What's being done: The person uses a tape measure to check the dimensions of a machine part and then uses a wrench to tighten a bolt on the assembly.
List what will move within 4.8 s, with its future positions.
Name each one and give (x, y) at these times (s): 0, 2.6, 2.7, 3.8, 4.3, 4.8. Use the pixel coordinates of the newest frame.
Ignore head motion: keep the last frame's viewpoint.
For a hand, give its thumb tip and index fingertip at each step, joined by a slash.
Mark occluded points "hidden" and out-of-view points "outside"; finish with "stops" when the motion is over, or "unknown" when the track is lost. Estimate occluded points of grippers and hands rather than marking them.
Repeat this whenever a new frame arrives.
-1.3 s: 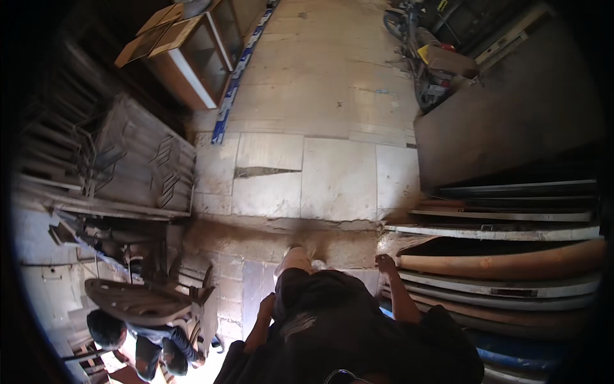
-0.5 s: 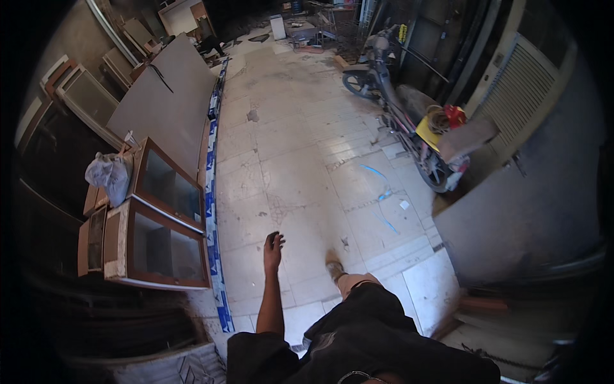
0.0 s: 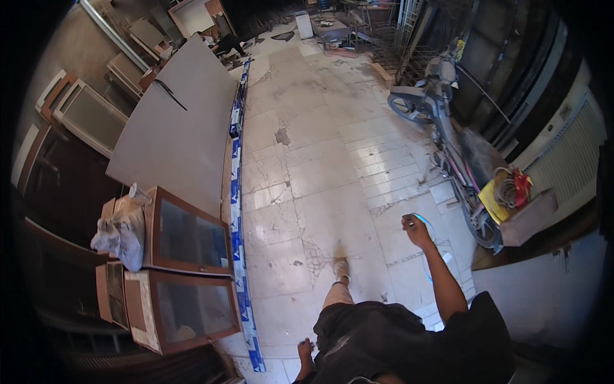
white cigarette: (410, 227) hidden hidden hidden outside (267, 19)
left hand: (308, 337)/(311, 341) outside outside outside outside (268, 19)/(268, 20)
right hand: (402, 221)/(403, 219) (323, 49)/(326, 51) (319, 49)/(323, 52) (299, 30)/(300, 31) (296, 18)/(297, 19) (295, 14)/(297, 15)

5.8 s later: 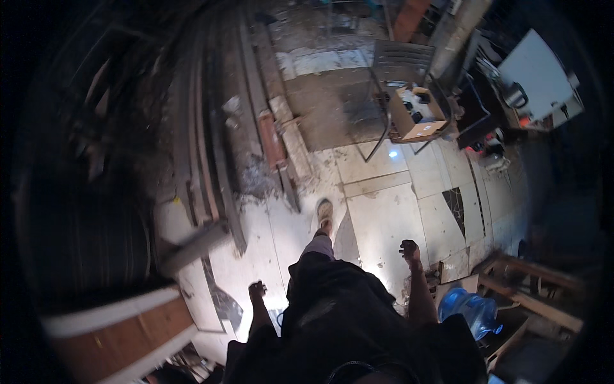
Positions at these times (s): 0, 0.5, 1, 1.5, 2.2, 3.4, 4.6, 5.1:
left hand: (259, 278)/(261, 281) (309, 133)/(309, 131) (293, 108)/(293, 108) (278, 55)/(280, 57) (267, 40)/(269, 43) (291, 5)/(291, 7) outside outside
right hand: (403, 243)/(402, 240) (392, 190)/(393, 193) (354, 53)/(352, 57) (349, 28)/(349, 29) (315, 6)/(326, 11) (328, 12)/(331, 16) (336, 5)/(338, 10) (333, 4)/(334, 9)

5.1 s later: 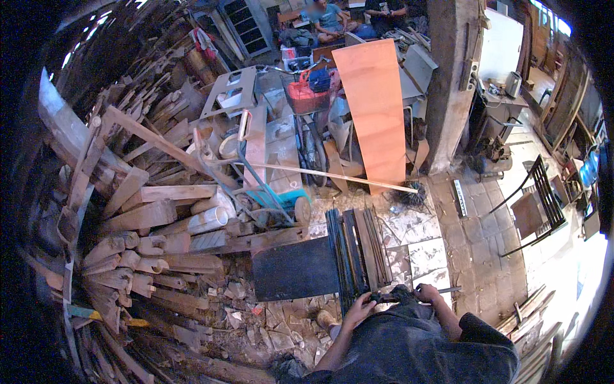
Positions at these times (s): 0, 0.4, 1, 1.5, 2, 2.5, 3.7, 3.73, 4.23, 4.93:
teal and pink tape measure: hidden hidden hidden hidden hidden (360, 297) (356, 336) (352, 335) (400, 332) (400, 332)
left hand: (375, 302)/(372, 294) (359, 318)/(355, 311) (279, 332)/(282, 332) (273, 358)/(275, 356) (273, 333)/(270, 332) (282, 261)/(279, 253) (378, 252)/(385, 242) (378, 252)/(385, 243) (375, 253)/(380, 245) (363, 241)/(365, 233)
right hand: (412, 292)/(417, 291) (401, 311)/(411, 298) (365, 321)/(373, 320) (362, 316)/(368, 316) (356, 309)/(363, 309) (355, 298)/(361, 296) (350, 326)/(356, 338) (346, 325)/(354, 337) (370, 326)/(374, 328) (387, 336)/(391, 343)

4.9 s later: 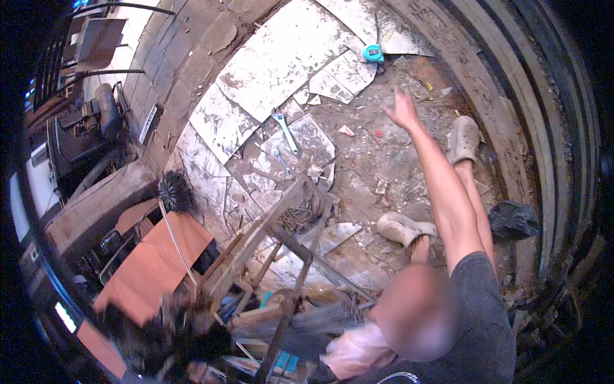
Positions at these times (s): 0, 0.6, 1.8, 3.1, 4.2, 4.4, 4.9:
teal and pink tape measure: (373, 54) (320, 84) (304, 153) outside outside outside outside
silver adjustable wrench: (286, 132) (286, 132) hidden (297, 315) (293, 353) stops
left hand: (186, 366)/(187, 346) (196, 355)/(195, 341) (175, 334)/(169, 320) (304, 348)/(293, 339) outside outside (212, 383)/(202, 379)
right hand: (383, 106)/(393, 86) (323, 93)/(330, 73) (303, 174)/(313, 162) outside outside outside outside

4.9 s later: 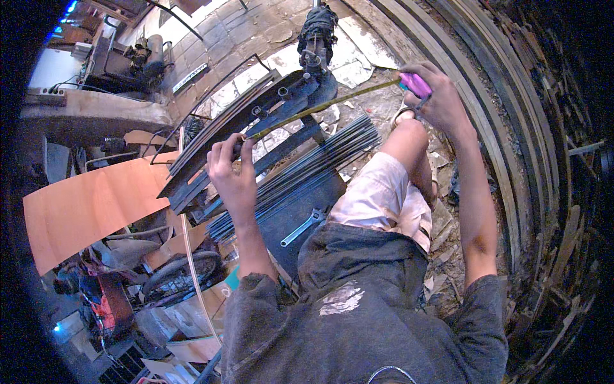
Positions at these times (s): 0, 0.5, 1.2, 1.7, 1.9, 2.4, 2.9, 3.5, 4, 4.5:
teal and pink tape measure: (414, 84) (358, 70) (382, 96) (431, 52) (421, 41) (411, 34) (425, 72) (320, 221) (279, 237) (283, 231)
silver adjustable wrench: (302, 228) (302, 228) (302, 228) (302, 228) (302, 228) (302, 228) (302, 228) (302, 228) (302, 228) (308, 212)
left hand: (248, 144)/(238, 137) (206, 169)/(201, 168) (209, 166)/(203, 161) (257, 119)/(247, 116) (261, 117)/(250, 116) (262, 121)/(252, 127) (254, 135)/(246, 137) (301, 225)/(307, 209) (275, 233)/(269, 225) (291, 225)/(283, 218)
right hand: (412, 98)/(407, 70) (357, 81)/(352, 55) (399, 93)/(389, 73) (423, 51)/(432, 38) (408, 44)/(416, 28) (395, 43)/(406, 32) (412, 78)/(416, 59) (319, 233)/(331, 206) (309, 214)/(310, 207) (318, 216)/(318, 214)

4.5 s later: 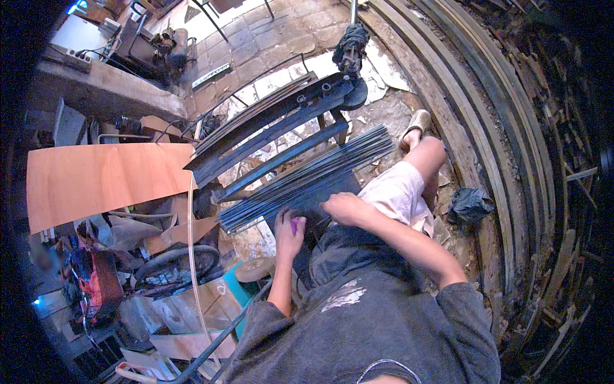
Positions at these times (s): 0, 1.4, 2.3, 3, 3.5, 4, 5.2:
silver adjustable wrench: (323, 207) (359, 209) (359, 207) (341, 194) (325, 159) (326, 151) (319, 149)
left hand: (305, 219)/(297, 212) (329, 178)/(339, 172) (329, 176)/(338, 172) (312, 167)/(319, 162) (299, 140)/(309, 132) (319, 135)/(320, 127) (314, 135)/(311, 128)
right hand: (332, 212)/(332, 211) (350, 192)/(350, 189) (350, 192)/(351, 185) (330, 177)/(332, 177) (325, 131)/(318, 130) (331, 130)/(325, 131) (321, 126)/(320, 131)

